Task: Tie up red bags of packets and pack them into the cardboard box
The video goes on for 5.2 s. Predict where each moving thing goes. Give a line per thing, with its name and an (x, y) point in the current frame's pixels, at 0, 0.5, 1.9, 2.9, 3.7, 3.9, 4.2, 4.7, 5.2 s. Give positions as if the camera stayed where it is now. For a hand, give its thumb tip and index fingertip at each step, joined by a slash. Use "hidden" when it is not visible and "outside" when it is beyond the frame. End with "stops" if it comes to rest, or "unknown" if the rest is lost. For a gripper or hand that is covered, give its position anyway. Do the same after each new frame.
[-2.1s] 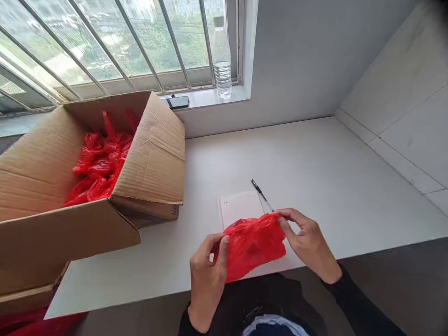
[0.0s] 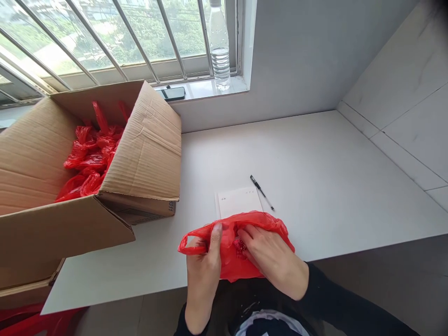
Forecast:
red plastic bag of packets: (237, 245) (234, 246) (236, 246) (237, 246) (248, 248) (246, 248) (249, 246) (250, 246) (248, 255)
left hand: (223, 226)/(223, 240) (218, 226)/(221, 227) (217, 229)/(221, 235) (216, 229)/(219, 240) (222, 228)/(219, 255) (219, 227)/(221, 251) (222, 228)/(218, 255) (226, 234)/(222, 222) (191, 226)/(205, 253)
right hand: (252, 244)/(243, 244) (252, 242)/(242, 244) (248, 229)/(245, 234) (246, 228)/(242, 227) (266, 235)/(264, 235) (266, 238)/(256, 236) (271, 248)/(263, 240) (273, 231)/(271, 233) (322, 225)/(317, 226)

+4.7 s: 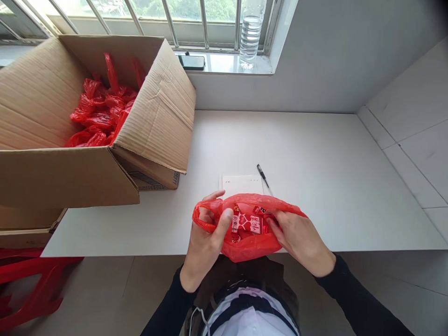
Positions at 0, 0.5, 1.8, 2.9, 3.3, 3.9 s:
red plastic bag of packets: (249, 227) (258, 227) hidden (249, 235) (248, 228) (255, 232)
left hand: (231, 210)/(227, 199) (203, 192)/(212, 221) unknown
right hand: (271, 218)/(269, 220) (338, 210)/(333, 210) unknown

